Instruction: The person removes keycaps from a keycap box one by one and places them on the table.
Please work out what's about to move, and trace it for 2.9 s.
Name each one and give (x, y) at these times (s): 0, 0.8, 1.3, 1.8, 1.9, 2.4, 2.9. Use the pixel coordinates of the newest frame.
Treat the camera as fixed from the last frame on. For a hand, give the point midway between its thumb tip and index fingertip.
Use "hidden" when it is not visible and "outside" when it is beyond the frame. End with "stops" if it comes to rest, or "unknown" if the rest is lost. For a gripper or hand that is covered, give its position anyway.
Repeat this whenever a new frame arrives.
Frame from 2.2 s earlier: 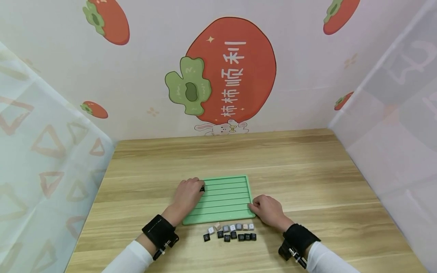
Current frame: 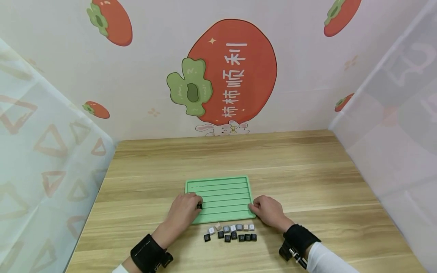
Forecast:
black keycap: (199, 206) (202, 216) (201, 222) (199, 228) (200, 229) (199, 233) hidden
left hand: (198, 209) (200, 219) (199, 225) (199, 231) (198, 232) (198, 235) unknown

